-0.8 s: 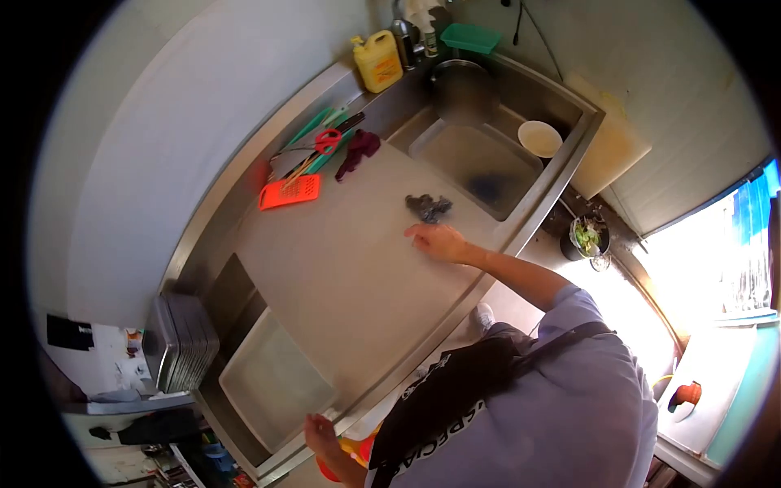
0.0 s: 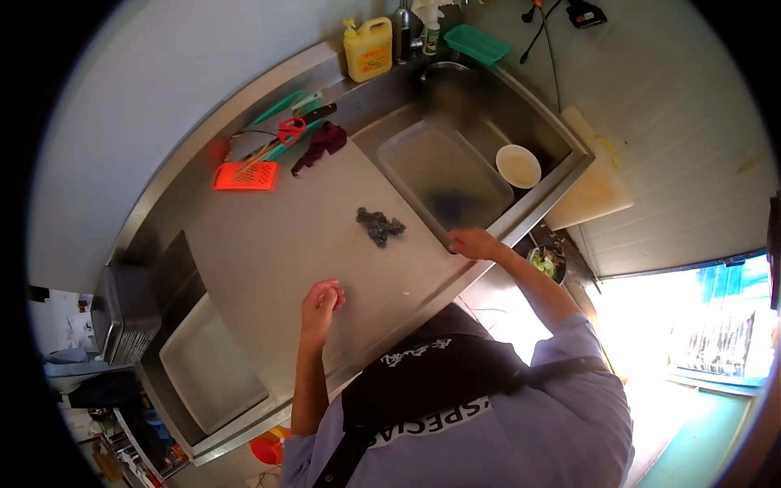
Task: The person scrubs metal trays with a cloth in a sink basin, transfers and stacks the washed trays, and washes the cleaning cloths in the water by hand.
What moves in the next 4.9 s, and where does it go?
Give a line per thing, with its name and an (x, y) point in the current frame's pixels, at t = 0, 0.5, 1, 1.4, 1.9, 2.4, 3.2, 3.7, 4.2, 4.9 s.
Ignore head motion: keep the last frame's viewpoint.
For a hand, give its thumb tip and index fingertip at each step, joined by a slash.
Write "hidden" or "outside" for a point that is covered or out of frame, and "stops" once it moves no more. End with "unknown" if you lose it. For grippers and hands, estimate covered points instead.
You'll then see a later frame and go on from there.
maroon cloth: (323, 144) (323, 144) (323, 144) (323, 144) (323, 144) (345, 136) (434, 183) (419, 151) (417, 173) (411, 151)
dark blue cloth: (451, 205) (451, 205) (445, 208) (453, 216) (457, 191) (460, 186) (461, 145) stops
left hand: (331, 289)/(337, 284) (338, 296)/(340, 292) (400, 281)/(399, 278) (414, 221)/(412, 220) (348, 169)/(338, 164) (348, 138)/(336, 133) (423, 173)/(426, 176) (415, 145)/(418, 139) (414, 173)/(410, 180) (418, 149)/(415, 143)
right hand: (452, 247)/(448, 236) (464, 204)/(462, 190) (445, 223)/(433, 208) (464, 220)/(462, 218) (480, 201)/(480, 197) (458, 187)/(453, 186) (426, 169)/(422, 173) (412, 143)/(411, 134) (426, 178)/(419, 172) (409, 154)/(407, 150)

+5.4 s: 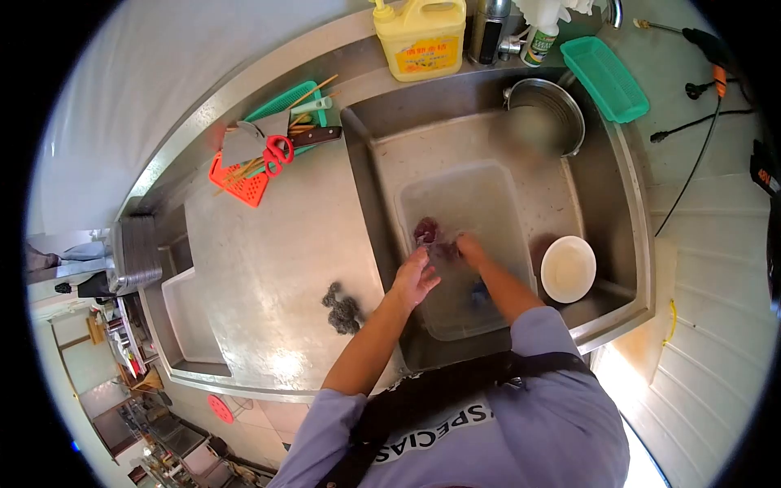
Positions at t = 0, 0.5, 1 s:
left hand: (424, 250)/(425, 250) (428, 236)/(434, 221) (432, 230)/(441, 236)
right hand: (449, 237)/(445, 237) (422, 225)/(425, 217) (441, 207)/(427, 202)

